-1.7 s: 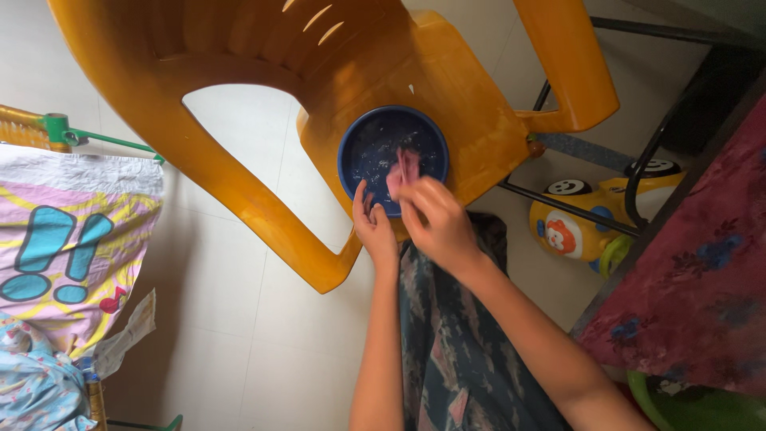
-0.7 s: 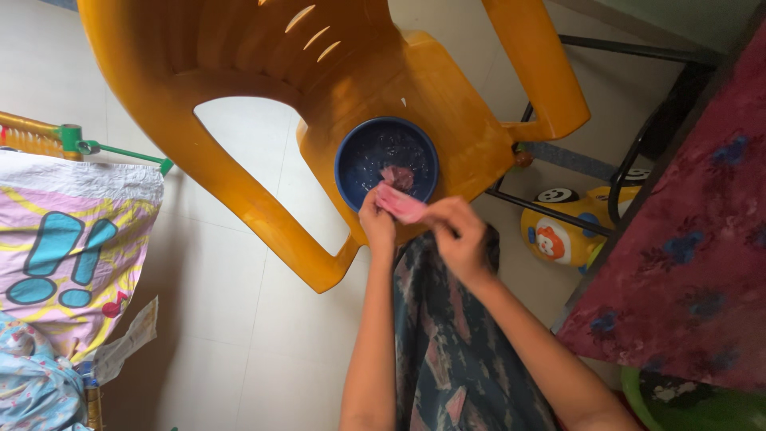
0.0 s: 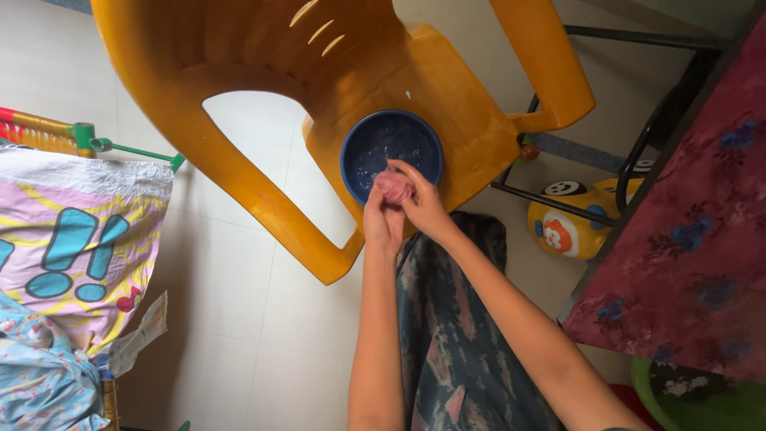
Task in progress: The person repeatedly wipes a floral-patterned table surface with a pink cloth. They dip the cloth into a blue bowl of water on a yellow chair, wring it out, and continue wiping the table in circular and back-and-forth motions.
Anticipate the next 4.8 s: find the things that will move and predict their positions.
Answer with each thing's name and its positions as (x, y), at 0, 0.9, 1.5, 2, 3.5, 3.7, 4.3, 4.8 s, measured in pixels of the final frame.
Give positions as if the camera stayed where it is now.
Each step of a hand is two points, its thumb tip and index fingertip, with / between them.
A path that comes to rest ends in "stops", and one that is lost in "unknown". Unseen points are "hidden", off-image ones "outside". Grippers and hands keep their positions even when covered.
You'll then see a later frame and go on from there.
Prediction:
pink cloth: (394, 187) (403, 165) (398, 158) (394, 190) outside outside outside outside
left hand: (377, 186)/(385, 171) (377, 187)/(370, 185) (371, 193)/(370, 185) (379, 200)/(378, 188) outside outside outside outside
right hand: (403, 197)/(392, 166) (391, 139)/(396, 168) (383, 135)/(393, 164) (407, 196)/(401, 172) outside outside outside outside

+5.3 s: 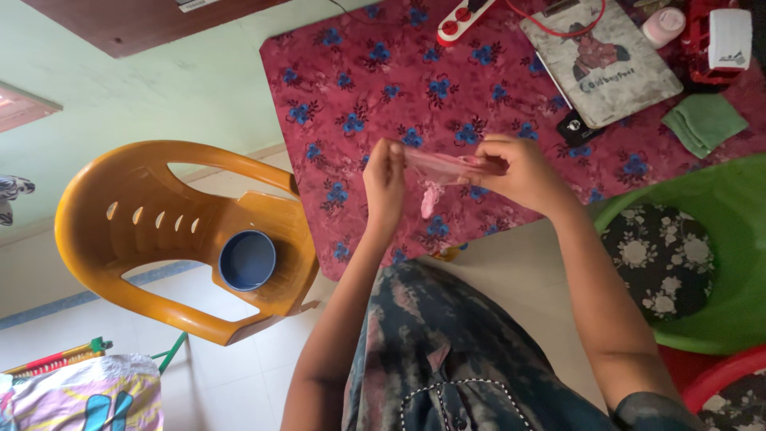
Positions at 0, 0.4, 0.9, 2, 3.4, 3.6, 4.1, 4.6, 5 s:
pink cloth: (440, 171) (450, 178) (447, 169) (445, 170) (408, 169) (407, 173) (397, 175) (387, 167) (398, 207)
left hand: (397, 146)/(402, 154) (440, 185)/(427, 162) (382, 165)/(397, 149) (371, 171)/(367, 163) (334, 160)/(339, 157) (336, 162)/(334, 161) (340, 161)/(340, 158) (355, 208)/(353, 202) (371, 271)/(377, 259)
right hand: (465, 181)/(476, 164) (475, 160)/(480, 165) (488, 170)/(492, 159) (514, 152)/(504, 143) (482, 154)/(471, 140) (483, 144)/(477, 133) (464, 153)/(457, 147) (454, 172)/(445, 167) (458, 228)/(449, 228)

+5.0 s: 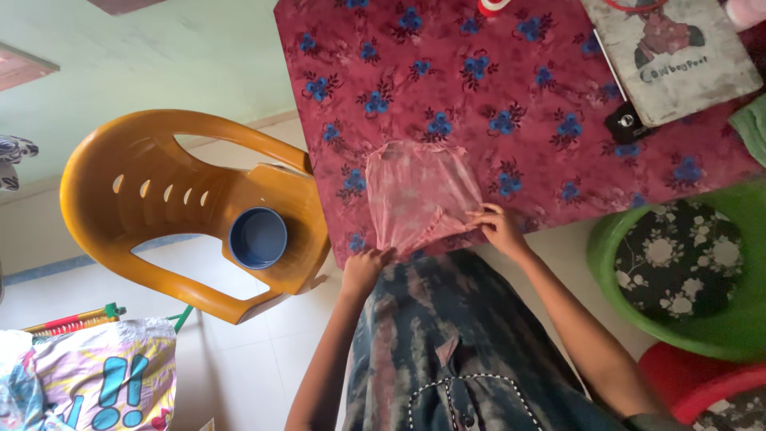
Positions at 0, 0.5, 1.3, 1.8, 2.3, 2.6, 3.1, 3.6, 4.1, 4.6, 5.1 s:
pink cloth: (419, 195) (421, 187) (418, 188) (415, 188) (414, 168) (420, 177) (344, 203) (501, 185) (410, 219) (411, 146) (573, 185)
left hand: (385, 260)/(393, 248) (390, 231)/(397, 223) (398, 252)/(405, 246) (378, 241)/(393, 222) (381, 165)/(368, 141) (382, 222)/(377, 198) (328, 243)/(307, 229) (340, 239)/(317, 226) (321, 246)/(308, 233) (332, 237)/(313, 226) (346, 230)/(323, 219)
right hand: (481, 223)/(472, 222) (466, 216)/(467, 199) (448, 216)/(444, 206) (461, 211)/(464, 206) (449, 166)/(459, 148) (414, 170)/(452, 159) (328, 214)/(327, 189) (481, 193)/(490, 171) (395, 234)/(401, 205) (405, 160)/(404, 140) (543, 180)/(571, 162)

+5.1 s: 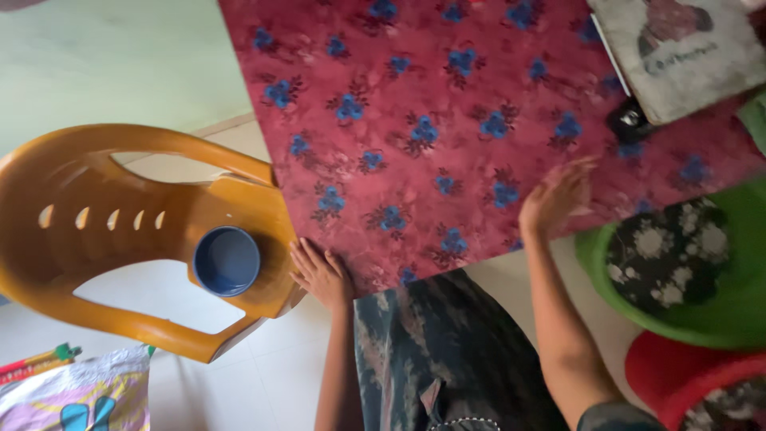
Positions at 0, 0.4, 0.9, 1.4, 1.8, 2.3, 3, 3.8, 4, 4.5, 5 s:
pink cloth: (571, 188) (321, 186) (483, 64) (396, 122) (280, 68) outside outside (482, 88) (473, 25) (374, 13) (279, 1)
right hand: (539, 183)/(568, 164) (312, 205)/(300, 180) (475, 69)/(480, 48) (393, 135)/(394, 110) (266, 82)/(254, 54) outside outside (456, 93)/(482, 68) (455, 35)/(472, 3) unknown

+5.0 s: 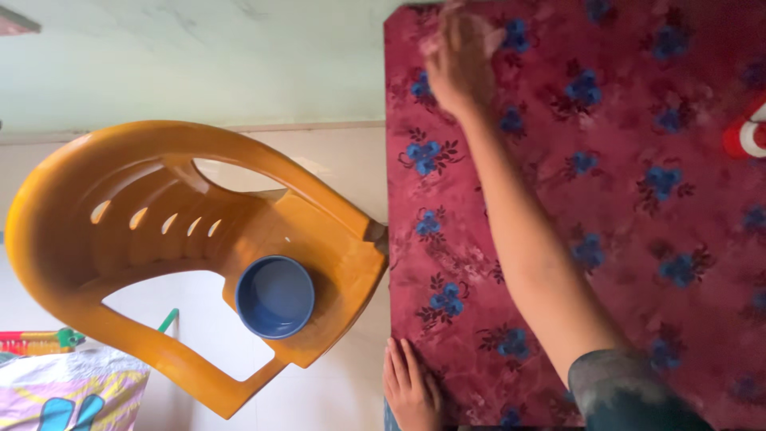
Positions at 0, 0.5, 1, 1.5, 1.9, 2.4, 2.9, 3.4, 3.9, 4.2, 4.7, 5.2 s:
pink cloth: (463, 38) (391, 133) (419, 382) (689, 371) (744, 388) (464, 304) outside (475, 298) (586, 127) (738, 216) outside outside
left hand: (424, 368)/(402, 342) (426, 371)/(393, 349) (405, 425)/(367, 396) (422, 400)/(401, 375) (436, 381)/(413, 351) (442, 380)/(406, 347) (438, 369)/(412, 339) (442, 363)/(413, 333) (432, 358)/(417, 330) (431, 364)/(417, 336) stops
right hand: (435, 45)/(453, 6) (375, 162)/(361, 130) (412, 424)/(387, 397) (655, 375)/(660, 360) (704, 379)/(741, 365) (446, 320)/(452, 286) (733, 318)/(755, 304) (462, 323)/(466, 293) (562, 142)/(588, 116) (702, 217)/(740, 198) (763, 371)/outside (749, 374)/outside

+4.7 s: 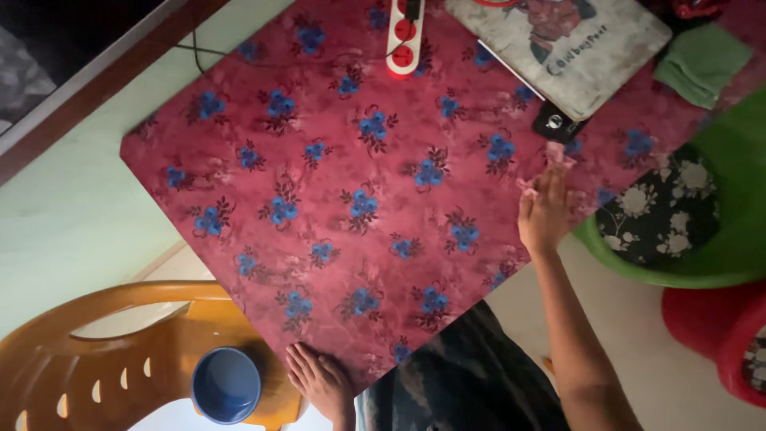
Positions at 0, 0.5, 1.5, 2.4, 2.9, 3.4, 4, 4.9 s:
pink cloth: (551, 177) (582, 193) (399, 328) outside outside outside (181, 418) (231, 360)
left hand: (322, 356)/(296, 344) (323, 353)/(298, 341) (299, 367)/(282, 348) outside outside outside outside (207, 392)/(221, 378)
right hand: (527, 188)/(550, 163) (551, 191)/(591, 189) (393, 324)/(401, 322) outside (179, 428)/(178, 422) (192, 426)/(191, 423) (184, 391)/(183, 387) (237, 366)/(235, 355)

